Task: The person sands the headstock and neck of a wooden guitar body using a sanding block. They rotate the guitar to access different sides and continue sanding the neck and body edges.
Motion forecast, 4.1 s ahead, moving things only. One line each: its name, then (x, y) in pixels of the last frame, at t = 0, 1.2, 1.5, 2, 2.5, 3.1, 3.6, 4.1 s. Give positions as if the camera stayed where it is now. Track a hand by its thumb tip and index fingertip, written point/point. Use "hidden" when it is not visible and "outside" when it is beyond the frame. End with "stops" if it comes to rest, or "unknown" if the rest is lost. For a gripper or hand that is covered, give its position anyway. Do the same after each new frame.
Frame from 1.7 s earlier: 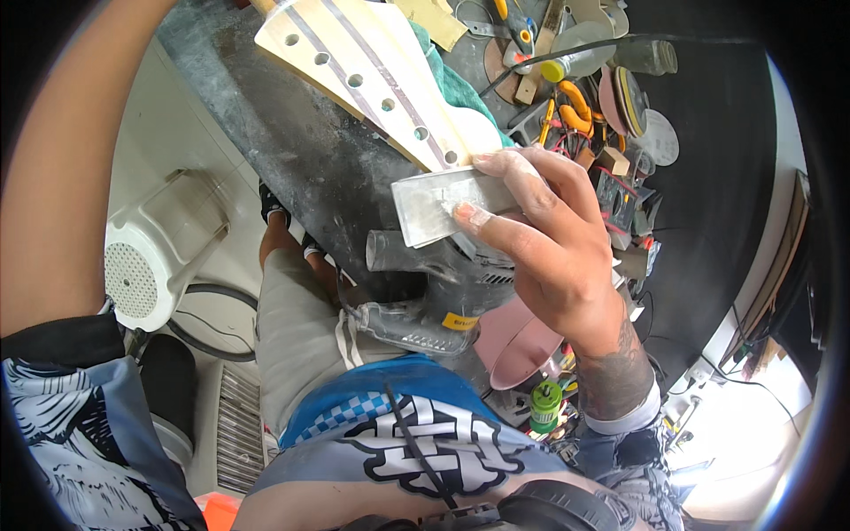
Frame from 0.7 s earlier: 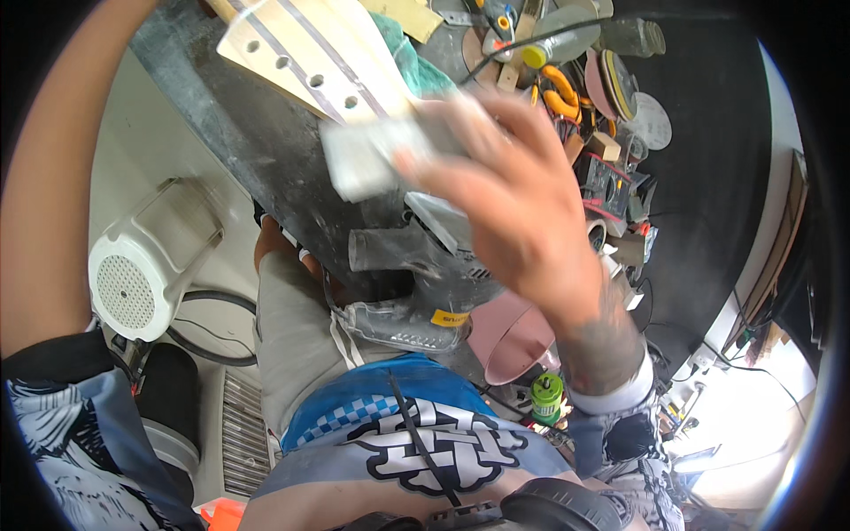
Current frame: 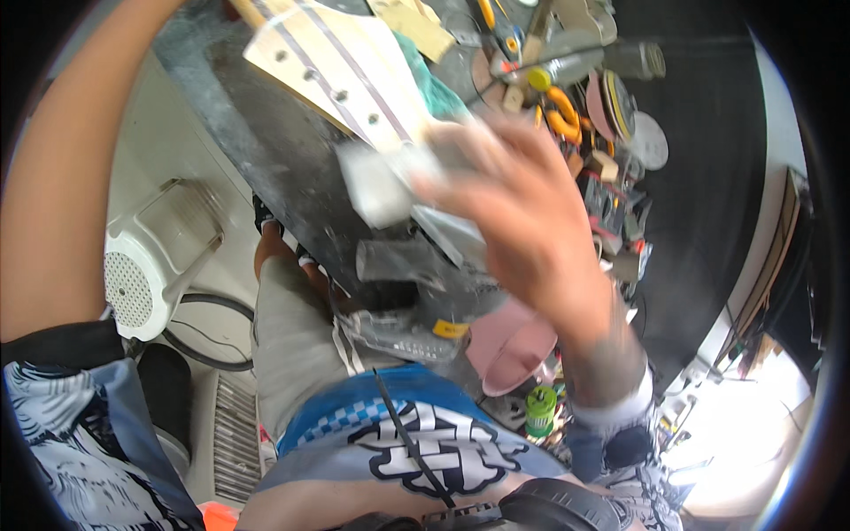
wooden guitar: (339, 69) outside outside outside outside outside outside outside
flat grey sanding block: (396, 179) (595, 151) (602, 165) (616, 143) (609, 108) (465, 184) (363, 66) (407, 140)
left hand: outside (355, 29)/outside (411, 281)/(474, 173) (446, 269)/(494, 155) (336, 232)/(405, 99) (234, 139)/(335, 53) unknown
right hand: (459, 192)/(415, 172) (610, 189)/(610, 156) (609, 190)/(611, 159) (625, 170)/(631, 134) (603, 162)/(618, 126) (411, 222)/(453, 205) (314, 89)/(352, 74) (370, 145)/(405, 150)

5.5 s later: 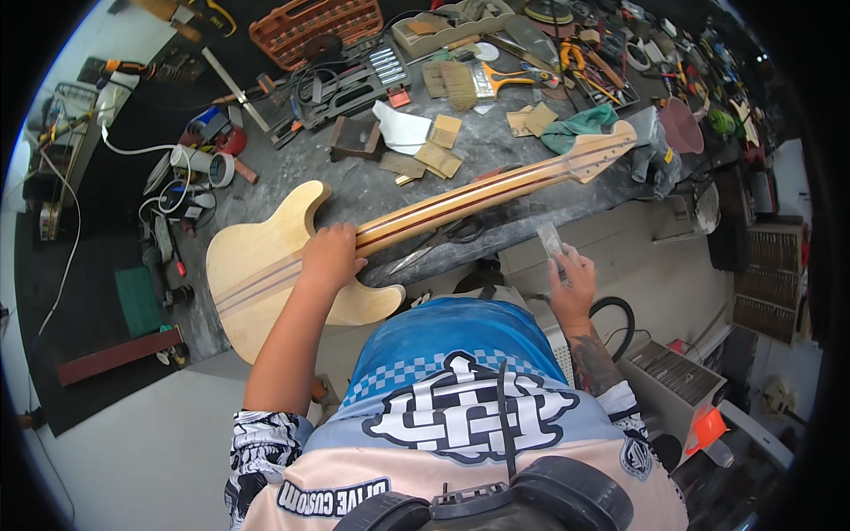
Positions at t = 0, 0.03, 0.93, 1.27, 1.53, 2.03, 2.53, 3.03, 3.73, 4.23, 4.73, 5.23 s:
wooden guitar: (385, 231) (386, 229) (392, 221) (372, 229) (372, 231) (379, 234) (371, 238) (392, 226) (399, 221) (329, 214) (115, 156) (104, 375)
flat grey sanding block: (552, 244) (552, 245) (553, 213) (562, 195) (564, 192) (569, 199) (570, 196) (572, 190) (551, 185) (607, 76) (478, 50) (349, 58)
left hand: (361, 264)/(349, 237) (363, 263)/(350, 236) (385, 251)/(377, 214) (361, 256)/(351, 230) (358, 260)/(348, 233) (363, 263)/(348, 242) (361, 264)/(346, 243) (361, 242)/(359, 234) (379, 239)/(378, 221) (351, 230)/(318, 174) (120, 187)/(82, 177) unknown
right hand: (552, 263)/(555, 250) (553, 264)/(555, 251) (553, 228)/(557, 218) (558, 209)/(563, 201) (559, 203)/(564, 195) (563, 214)/(574, 198) (558, 222)/(568, 203) (562, 195)/(568, 185) (558, 164)/(552, 153) (575, 64)/(570, 49) unknown

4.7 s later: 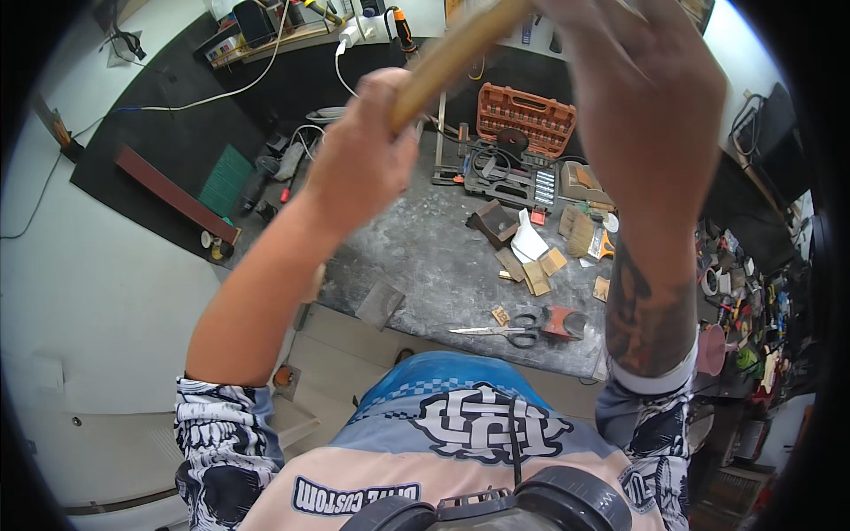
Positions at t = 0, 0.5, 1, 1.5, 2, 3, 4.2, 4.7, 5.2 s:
wooden guitar: (418, 93) (208, 191) (315, 206) (330, 226) (310, 214) (294, 194) (328, 163) (288, 174) (236, 183)
flat grey sanding block: (636, 237) (565, 180) (535, 284) (530, 310) (476, 322) (482, 324) (533, 318) (605, 361) (605, 361)
dark grey sandpaper piece: (380, 304) (380, 304) (380, 304) (380, 304) (380, 304) (380, 304) (380, 304) (380, 304) (447, 345)
left hand: (415, 115)/(406, 78) (122, 100)/(122, 97) (138, 88)/(142, 30) (100, 107)/(115, 59) (135, 114)/(157, 86) (192, 139)/(231, 128) (251, 67)/(208, 78) (163, 109)/(176, 116) (161, 146)/(156, 130)
right hand: (549, 27)/outside (551, 187)/(566, 152) (526, 284)/(534, 256) (517, 306)/(524, 284) (462, 316)/(462, 294) (468, 320)/(467, 301) (523, 315)/(525, 300) (435, 353)/(429, 314) (440, 372)/(466, 339)

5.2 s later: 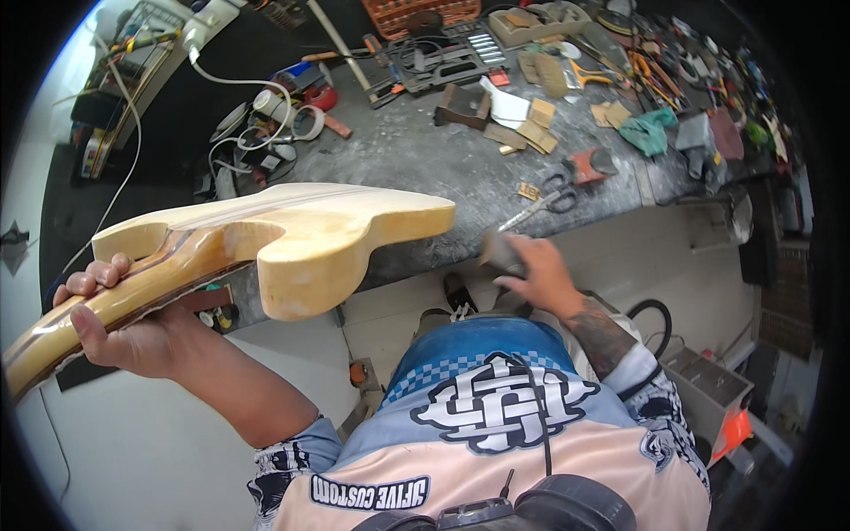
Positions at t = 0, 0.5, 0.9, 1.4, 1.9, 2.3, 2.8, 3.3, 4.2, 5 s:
wooden guitar: (179, 263) (237, 249) (260, 253) (237, 282) (241, 312) (239, 342) (256, 345) (261, 347) (262, 402) (255, 475)
dark grey sandpaper piece: (502, 255) (638, 207) (634, 169) (627, 160) stops
grey-brown sandpaper sheet: (503, 135) (503, 135) (503, 135) (503, 135) (503, 135) (503, 135) (503, 135) (535, 131) (532, 343) (338, 385)
left hand: (80, 308)/(70, 294) (118, 310)/(83, 259) (155, 304)/(106, 257) (64, 366)/(51, 319) unknown
right hand: (503, 282)/(510, 235) (622, 213)/(648, 203) (618, 176)/(642, 168) (636, 201)/(653, 195) (635, 193)/(641, 183) (634, 185)/(642, 180) (525, 161)/(519, 148) (528, 132)/(526, 130) (561, 332)/(540, 318) (381, 399)/(374, 376)

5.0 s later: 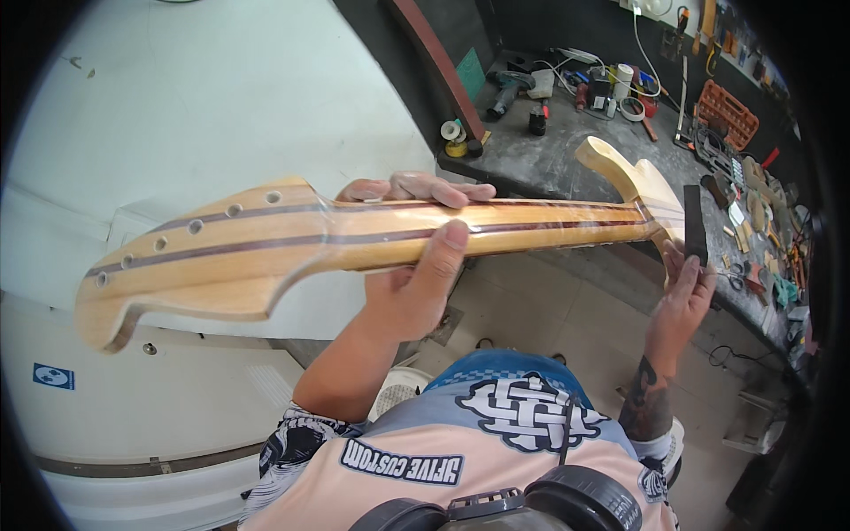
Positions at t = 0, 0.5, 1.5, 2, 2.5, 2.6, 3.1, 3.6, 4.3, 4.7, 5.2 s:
wooden guitar: (571, 223) (562, 234) (656, 116) (765, 164) (769, 186) (794, 188) (745, 118) (751, 113) (743, 161) (720, 199) (695, 215)
grey-brown sandpaper sheet: (695, 223) (660, 214) (696, 141) (743, 150) (802, 180) hidden (769, 264) (762, 281) (762, 289) stops
red neck rest block: (756, 285) (756, 285) (756, 285) (756, 285) (756, 285) (756, 285) (750, 280) (744, 275) (729, 248) stops
black-handled scissors: (734, 275) (734, 275) (734, 275) (734, 275) (734, 275) (734, 275) (734, 275) (734, 275) (734, 275) (734, 275) (716, 281)
left hand: (459, 234)/(402, 177) (456, 255)/(405, 208) outside unknown
right hand: (695, 260)/(690, 247) (664, 241)/(672, 231) (706, 164)/(696, 168) (750, 179)/(740, 176) (801, 187)/(793, 182) (801, 190)/(793, 184) (774, 268)/(767, 267) (751, 275)/(759, 266) (731, 260)/(734, 238) (723, 281)/(725, 259) (717, 295)/(715, 282)

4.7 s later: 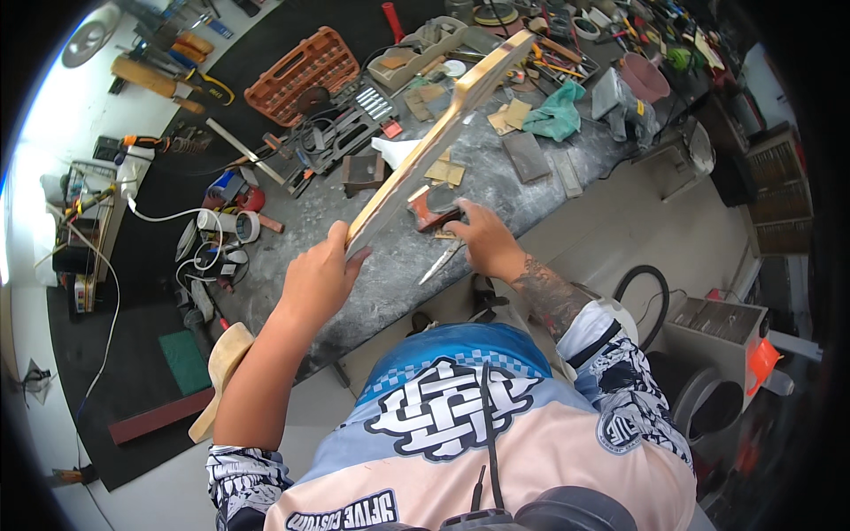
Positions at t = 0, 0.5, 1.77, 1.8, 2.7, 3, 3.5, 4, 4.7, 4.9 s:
wooden guitar: (339, 259) (360, 267) (359, 280) (360, 277) (371, 259) (369, 259) (361, 269) (361, 277) (369, 287) (366, 284)
flat grey sanding block: (567, 173) (567, 173) (567, 173) (567, 173) (567, 173) (567, 173) (567, 173) (567, 174) (538, 142) (532, 138)
red neck rest block: (433, 210) (436, 213) (436, 213) (436, 213) (450, 216) (443, 208) stops
black-handled scissors: (445, 258) (462, 251) (509, 214) stops
left hand: (365, 257)/(340, 245) (376, 268)/(356, 261) (369, 288)/(352, 276) (369, 288)/(351, 277) (379, 272)/(361, 264) (375, 273)/(358, 265) (364, 282)/(347, 274) (365, 288)/(349, 278) (371, 298)/(357, 284) (371, 296)/(356, 282)
right hand: (468, 236)/(444, 220) (477, 251)/(464, 243) (466, 202)/(461, 163) (469, 197)/(465, 159) (466, 214)/(458, 191) (496, 201)/(497, 174) (540, 153)/(543, 136) (567, 187)/(577, 176) (539, 164)/(539, 148) (532, 162)/(532, 144)

